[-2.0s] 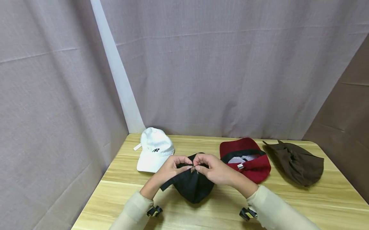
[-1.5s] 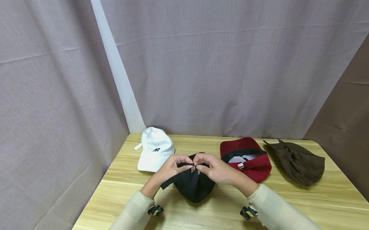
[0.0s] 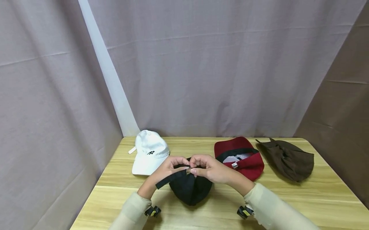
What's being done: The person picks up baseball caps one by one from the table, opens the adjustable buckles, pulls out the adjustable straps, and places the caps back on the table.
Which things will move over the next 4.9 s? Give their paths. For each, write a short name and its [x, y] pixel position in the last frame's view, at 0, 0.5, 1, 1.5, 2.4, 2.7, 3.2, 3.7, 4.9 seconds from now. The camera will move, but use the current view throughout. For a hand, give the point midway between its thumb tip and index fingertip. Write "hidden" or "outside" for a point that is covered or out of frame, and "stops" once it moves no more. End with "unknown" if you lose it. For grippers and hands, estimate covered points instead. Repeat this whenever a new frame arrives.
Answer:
right hand: [198, 171] [198, 170] [200, 170] [199, 171] [202, 174] [202, 174] [202, 175] [200, 175] [204, 175]

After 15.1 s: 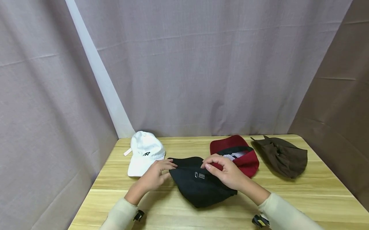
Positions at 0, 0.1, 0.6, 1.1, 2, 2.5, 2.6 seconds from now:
black baseball cap: [201, 183] [201, 181] [202, 173] [188, 153] [188, 158] stops
left hand: [181, 170] [182, 169] [181, 164] [178, 158] [182, 157] stops
right hand: [210, 166] [212, 164] [228, 148] [238, 145] [237, 150] [234, 153] [233, 154]

